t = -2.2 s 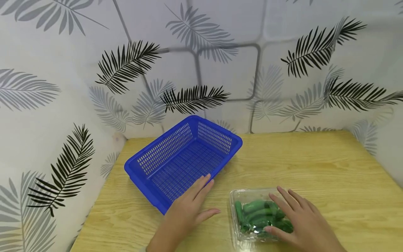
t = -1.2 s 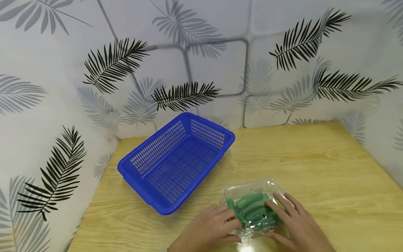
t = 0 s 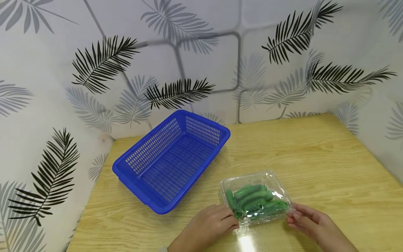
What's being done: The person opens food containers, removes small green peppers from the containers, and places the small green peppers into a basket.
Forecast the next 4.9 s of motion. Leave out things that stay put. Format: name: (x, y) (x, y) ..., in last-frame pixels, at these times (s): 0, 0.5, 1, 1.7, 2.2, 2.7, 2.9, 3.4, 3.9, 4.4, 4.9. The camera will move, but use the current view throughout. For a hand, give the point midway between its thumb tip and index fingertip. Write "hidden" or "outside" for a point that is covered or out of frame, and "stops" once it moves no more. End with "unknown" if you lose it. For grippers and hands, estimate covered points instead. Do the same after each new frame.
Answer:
clear plastic clamshell container: (255, 200) (255, 198) (256, 195) (259, 194) (261, 195) (263, 195) (263, 193) (264, 192) (265, 192) stops
left hand: (235, 218) (234, 214) (233, 209) (237, 207) (230, 175) (230, 155) (230, 150) (233, 148) (236, 158) (238, 163) (235, 166)
right hand: (285, 203) (283, 201) (283, 200) (286, 199) (285, 202) (286, 207) (287, 208) (288, 208) (289, 208) stops

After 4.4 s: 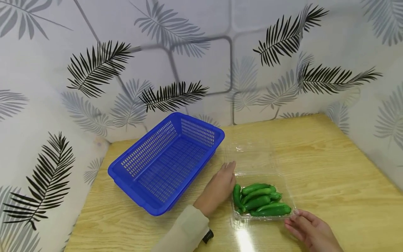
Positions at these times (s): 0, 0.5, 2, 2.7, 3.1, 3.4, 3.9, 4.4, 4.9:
clear plastic clamshell container: (261, 190) (261, 191) (246, 188) stops
blue plastic basket: (166, 163) (166, 163) (168, 163) (169, 166) (173, 175) (174, 180) stops
pair of small green peppers: (257, 197) (257, 197) (257, 197) (253, 196) (248, 190) (233, 188) (197, 177) (165, 195) (162, 200)
left hand: (232, 163) (230, 167) (125, 178) (129, 184) (130, 193) (130, 200) stops
right hand: (285, 206) (285, 206) (253, 189) (257, 186) (250, 181) (234, 179) (209, 169) (175, 182) (165, 189)

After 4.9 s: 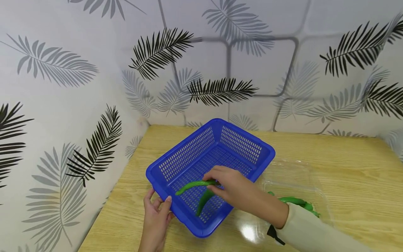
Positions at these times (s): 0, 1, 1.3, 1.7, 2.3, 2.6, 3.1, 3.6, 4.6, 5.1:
pair of small green peppers: (201, 191) (203, 207) (203, 207) (205, 203) stops
small green pepper: hidden hidden hidden hidden hidden (310, 230) (307, 230) (304, 229) (296, 220) (280, 192)
right hand: (206, 181) (211, 200) (211, 197) (226, 185) (276, 192) (293, 206) (315, 225) (310, 224) (292, 215) (277, 190)

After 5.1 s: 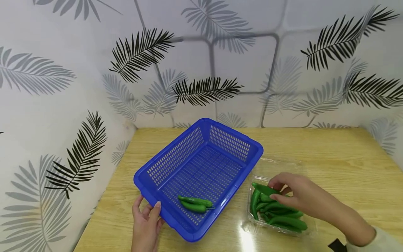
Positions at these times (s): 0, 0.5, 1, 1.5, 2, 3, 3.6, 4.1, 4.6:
small green pepper: (266, 190) (238, 180) (212, 179) (201, 184) (197, 189) (200, 196) (208, 192) stops
right hand: (265, 187) (241, 181) (220, 179) (210, 183) (208, 189) (209, 188) (220, 183) (254, 191) (283, 210)

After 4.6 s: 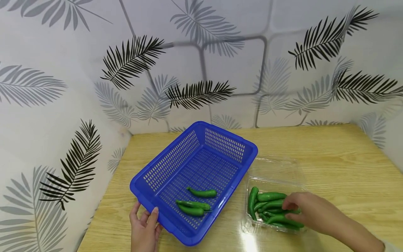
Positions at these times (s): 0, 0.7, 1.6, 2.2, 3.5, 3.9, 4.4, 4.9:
small green pepper: (281, 219) (281, 219) (267, 190) (232, 182) (191, 195) (190, 199) (193, 200) (199, 201)
right hand: (278, 208) (282, 214) (271, 189) (237, 182) (202, 190) (204, 191) (205, 190) (207, 181)

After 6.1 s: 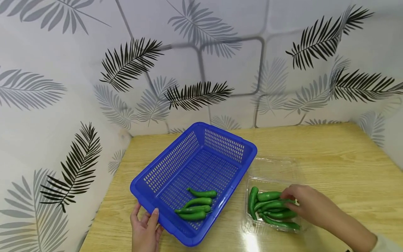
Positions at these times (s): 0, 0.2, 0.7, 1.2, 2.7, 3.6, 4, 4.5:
small green pepper: (276, 204) (276, 204) (274, 203) (271, 189) (201, 179) (202, 186) stops
right hand: (277, 198) (279, 201) (277, 199) (274, 189) (211, 176) (213, 181) (212, 179) (211, 177)

